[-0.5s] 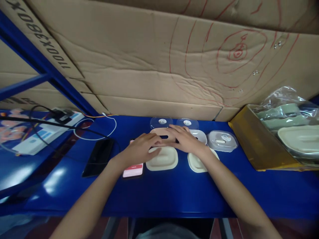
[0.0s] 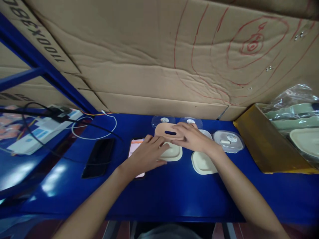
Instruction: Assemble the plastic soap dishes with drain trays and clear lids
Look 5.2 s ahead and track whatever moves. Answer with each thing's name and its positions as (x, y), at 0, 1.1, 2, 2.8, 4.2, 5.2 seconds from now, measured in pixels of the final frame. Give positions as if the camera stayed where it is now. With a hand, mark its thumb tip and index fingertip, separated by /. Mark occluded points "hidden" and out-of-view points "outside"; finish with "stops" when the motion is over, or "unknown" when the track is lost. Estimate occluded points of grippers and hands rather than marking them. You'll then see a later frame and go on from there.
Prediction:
peach slotted drain tray: (169, 131) (165, 143) (161, 147) (169, 148) (161, 130) (162, 128)
grey slotted drain tray: (205, 135) (205, 135) (205, 135) (205, 135) (205, 135) (197, 140)
cream soap dish base: (169, 152) (164, 153) (163, 157) hidden hidden hidden
cream soap dish base: (205, 163) (205, 163) (205, 163) (205, 163) (205, 163) (190, 167)
clear lid with sticker: (163, 121) (163, 121) (162, 124) (170, 145) (161, 127) (163, 126)
left hand: (164, 162)/(166, 150) (167, 154)/(167, 134) (157, 160)/(163, 131) (163, 158)/(167, 134) (161, 146)/(166, 126) (179, 177)/(179, 161)
right hand: (171, 141)/(170, 129) (169, 152)/(163, 142) (165, 133)/(162, 123) (174, 156)/(166, 142) (166, 137)/(161, 126) (200, 149)/(197, 134)

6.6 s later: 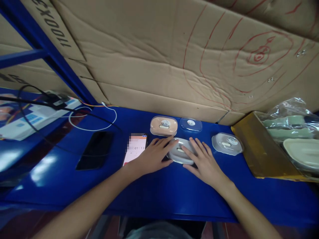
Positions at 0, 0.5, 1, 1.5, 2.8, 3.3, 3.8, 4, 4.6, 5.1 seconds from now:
grey slotted drain tray: (181, 151) (182, 152) (182, 157) (181, 153) (188, 128) stops
grey slotted drain tray: (227, 144) (227, 144) (227, 144) (227, 144) (227, 144) (217, 150) (189, 162) (189, 163) (188, 164) (213, 161)
cream soap dish base: hidden hidden hidden hidden hidden hidden (188, 162) (189, 163) (191, 168) (193, 172)
clear lid with sticker: (191, 124) (191, 124) (198, 138) (182, 149) (189, 125) stops
clear lid with sticker: (229, 141) (229, 141) (229, 141) (229, 141) (229, 141) (218, 147) (200, 151) (214, 145) (213, 138) (213, 138)
left hand: (170, 159)/(179, 142) (172, 159)/(177, 146) (170, 164)/(176, 148) (175, 162)/(177, 136) (172, 158)/(179, 147) (176, 165)/(184, 155) (179, 175)/(187, 148) (178, 175)/(185, 161) (181, 178)/(186, 164) (181, 187)/(187, 171)
right hand: (185, 164)/(181, 147) (192, 146)/(190, 132) (194, 145)/(195, 133) (182, 162)/(180, 145) (188, 134)/(187, 120) (213, 158)/(215, 140) (197, 165)/(196, 143) (211, 154)/(212, 137) (191, 183)/(185, 166) (215, 174)/(212, 162)

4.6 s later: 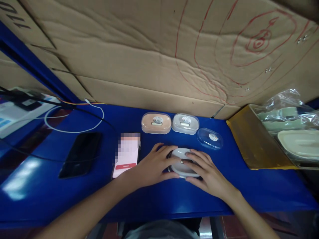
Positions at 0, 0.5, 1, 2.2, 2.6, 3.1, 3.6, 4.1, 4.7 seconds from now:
grey slotted drain tray: (184, 163) (210, 157) (208, 149) (184, 156) (180, 158) (180, 158) (182, 158) (181, 156) (180, 156)
cream soap dish base: (188, 165) (190, 169) (189, 181) (181, 168) (181, 165) (181, 161) (181, 157) hidden hidden
clear lid with sticker: (210, 138) (210, 138) (210, 138) (210, 138) (210, 138) (210, 138) (209, 133) (182, 152) (179, 153)
left hand: (178, 176)/(182, 162) (178, 185)/(183, 169) (177, 195)/(182, 176) (173, 169)/(178, 139) (172, 171)/(181, 150) (173, 172)/(182, 152) (171, 166)/(179, 149) (173, 165)/(180, 140) (172, 167)/(179, 146)
right hand: (188, 180)/(182, 164) (212, 169)/(209, 157) (213, 148)/(210, 136) (189, 171)/(183, 152) (185, 172)/(177, 158) (187, 168)/(181, 154) (209, 142)/(210, 129) (191, 167)/(187, 146) (185, 170)/(179, 153)

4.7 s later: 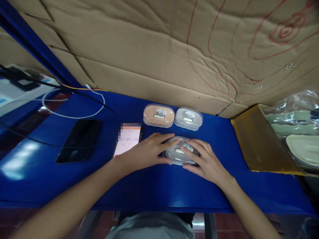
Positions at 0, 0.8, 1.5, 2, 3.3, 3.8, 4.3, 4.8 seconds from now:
peach slotted drain tray: (159, 116) (160, 116) (173, 166) (171, 165) (175, 157) (175, 157) (175, 157) (173, 188)
grey slotted drain tray: (181, 151) (196, 147) (218, 133) stops
cream soap dish base: hidden hidden (172, 165) (172, 165) (171, 192) stops
clear lid with sticker: (159, 114) (160, 113) (173, 142) (169, 135) stops
clear lid with sticker: (182, 149) (198, 144) (220, 130) stops
left hand: (172, 162)/(181, 142) (163, 136)/(168, 121) (168, 157)/(172, 141) (166, 145)/(169, 133) (164, 218)/(174, 217) (161, 191)/(163, 165) (164, 167)/(170, 147) (159, 209)/(160, 181)
right hand: (185, 166)/(181, 149) (200, 157)/(195, 146) (192, 159)/(190, 146) (178, 182)/(171, 164) (180, 171)/(175, 152) (188, 172)/(185, 146) (187, 171)/(183, 149) (192, 199)/(186, 179)

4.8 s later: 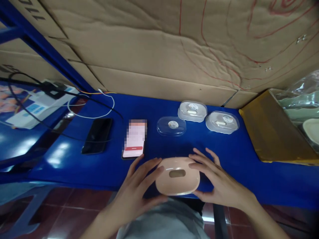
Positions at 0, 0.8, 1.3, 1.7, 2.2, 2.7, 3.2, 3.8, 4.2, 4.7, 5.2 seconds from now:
peach slotted drain tray: (177, 175) (177, 160) (177, 155) (177, 155) (177, 156) (178, 152) (180, 147) stops
cream soap dish base: (177, 193) (177, 160) (177, 155) (177, 155) hidden hidden hidden hidden hidden hidden hidden
clear lid with sticker: (171, 126) (171, 126) (173, 127) (175, 128) (178, 154) (178, 151) (180, 145) stops
left hand: (164, 192)/(164, 168) (164, 174)/(169, 157) (164, 133)/(169, 116) (168, 137)/(170, 119) (169, 166)/(171, 149) (170, 165)/(171, 151) (171, 157)/(174, 143) (171, 158)/(175, 144) (168, 158)/(180, 148) (172, 158)/(180, 145) (170, 156)/(179, 144)
right hand: (196, 186)/(189, 167) (193, 175)/(186, 157) (187, 137)/(183, 124) (195, 140)/(191, 125) (194, 171)/(190, 153) (192, 164)/(186, 152) (192, 158)/(189, 145) (192, 157)/(191, 144) (190, 159)/(188, 144) (192, 157)/(189, 143) (191, 155)/(186, 144)

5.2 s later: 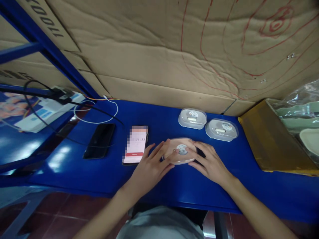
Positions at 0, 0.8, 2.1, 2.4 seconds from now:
peach slotted drain tray: (180, 151) (169, 132) (167, 129) (168, 132)
grey slotted drain tray: (192, 119) (192, 122) (195, 129) (197, 131)
clear lid with sticker: (181, 149) (169, 129) (167, 127) (168, 129)
clear lid with sticker: (193, 116) (193, 119) (196, 125) (198, 127)
left hand: (170, 163)/(179, 151) (167, 139)/(167, 129) (166, 137)/(165, 126) (167, 140)/(166, 127)
right hand: (190, 162)/(186, 151) (196, 133)/(195, 123) (200, 137)/(198, 126) (199, 137)/(199, 126)

